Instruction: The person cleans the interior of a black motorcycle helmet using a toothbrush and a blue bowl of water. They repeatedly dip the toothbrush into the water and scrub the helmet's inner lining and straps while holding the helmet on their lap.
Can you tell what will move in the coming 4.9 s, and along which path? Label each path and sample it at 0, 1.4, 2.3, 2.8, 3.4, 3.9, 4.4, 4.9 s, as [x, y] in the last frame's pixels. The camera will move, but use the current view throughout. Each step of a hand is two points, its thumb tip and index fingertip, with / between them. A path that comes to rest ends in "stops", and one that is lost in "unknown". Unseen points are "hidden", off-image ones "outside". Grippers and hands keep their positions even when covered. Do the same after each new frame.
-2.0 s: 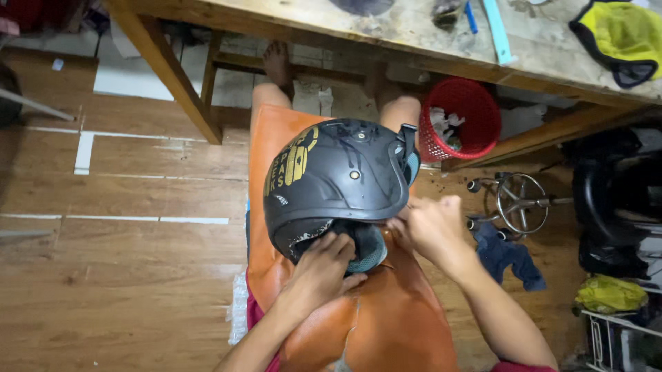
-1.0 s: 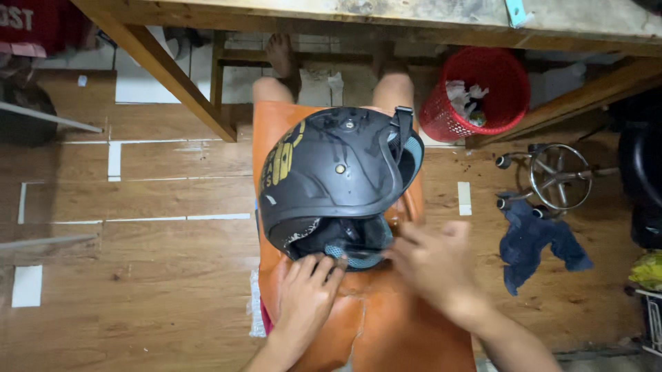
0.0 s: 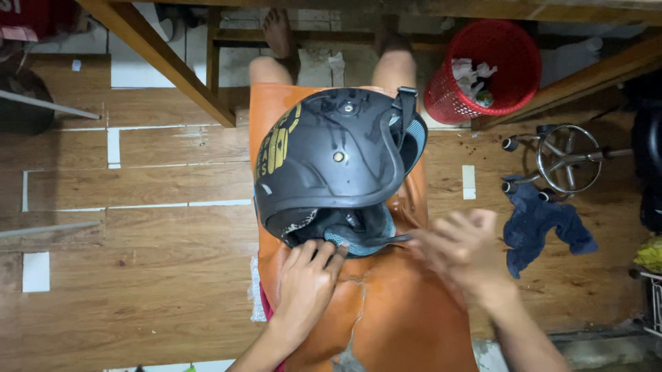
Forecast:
black motorcycle helmet: [338, 168] [340, 173] [338, 169] [339, 167] [341, 156] [337, 148] stops
black toothbrush: [401, 239] [374, 235] [408, 226] [395, 241] [361, 206] [366, 200] stops
left hand: [340, 261]/[341, 247] [342, 261]/[341, 252] [341, 259]/[340, 251] [345, 252]/[343, 251] [317, 236]/[318, 233] [347, 180]/[332, 171] [330, 196]/[331, 191] [312, 244]/[331, 231]
right hand: [407, 240]/[409, 236] [385, 230]/[392, 233] [412, 224]/[415, 227] [405, 236]/[406, 237] [365, 208]/[372, 204] [375, 208]/[382, 209] [382, 216]/[381, 218] [378, 212]/[386, 217]

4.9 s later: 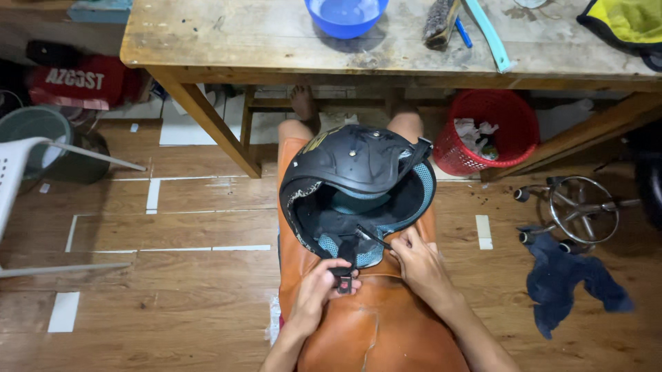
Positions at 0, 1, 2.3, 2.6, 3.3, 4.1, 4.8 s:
black toothbrush: [383, 243] [372, 226] hidden hidden hidden hidden hidden
left hand: [332, 275]/[348, 266] [360, 279]/[344, 271] [358, 277]/[341, 273] [345, 277]/[330, 279] [324, 288]/[312, 282] [325, 287]/[314, 283] [323, 299]/[315, 292]
right hand: [391, 252]/[398, 257] [389, 237]/[384, 223] unknown

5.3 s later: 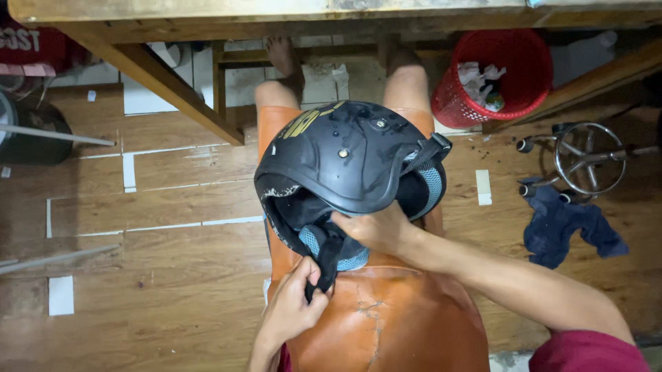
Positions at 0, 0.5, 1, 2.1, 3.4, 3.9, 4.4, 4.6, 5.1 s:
black toothbrush: hidden hidden hidden outside [360, 215] [363, 214] [365, 212] [366, 209] [382, 211]
left hand: [319, 291]/[310, 285] [318, 288]/[313, 284] [322, 288]/[314, 283] [319, 289]/[313, 277] [314, 288]/[312, 275] [314, 287]/[313, 274] [314, 289]/[313, 275] [322, 285]/[317, 273] [336, 285]/[320, 271]
right hand: [350, 205]/[353, 217] [369, 210]/[362, 217] [365, 212]/[364, 213] outside [378, 212]/[368, 217] [354, 212]/[340, 209] [381, 217]/[378, 213] [387, 223]/[380, 213] [394, 227]/[396, 219]

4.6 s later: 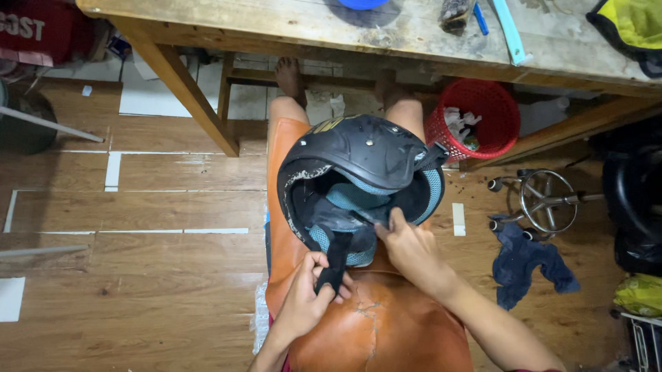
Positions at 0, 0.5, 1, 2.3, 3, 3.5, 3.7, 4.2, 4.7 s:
black toothbrush: [372, 220] [387, 224] [480, 68] [383, 255] [371, 243] [359, 240] [357, 261] [369, 235] [373, 228]
left hand: [331, 285]/[328, 273] [345, 285]/[331, 271] [346, 266]/[331, 257] [325, 270]/[331, 267] [304, 272]/[336, 279] [308, 274]/[335, 282] [310, 273]/[337, 281] [314, 276]/[333, 284] [306, 272]/[330, 280]
right hand: [391, 234]/[384, 225] [397, 239]/[398, 232] [501, 78]/[486, 67] [378, 255]/[384, 249] [355, 256]/[364, 251] [350, 265]/[361, 260] [349, 278]/[353, 272] [353, 249]/[362, 250] [350, 240]/[357, 238]

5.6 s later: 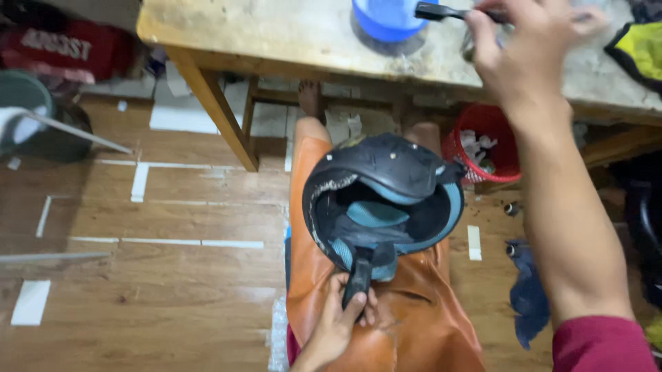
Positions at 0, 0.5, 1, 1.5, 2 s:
black toothbrush: [474, 16] [434, 3] [486, 19] [406, 274] [399, 259]
left hand: [361, 293]/[356, 289] [354, 304]/[352, 284] [355, 307]/[352, 283] [352, 287]/[361, 284] [353, 287]/[360, 274]
right hand: [473, 17]/[478, 17] outside [486, 36]/[489, 43] [391, 284]/[390, 284] [395, 271]/[388, 276]

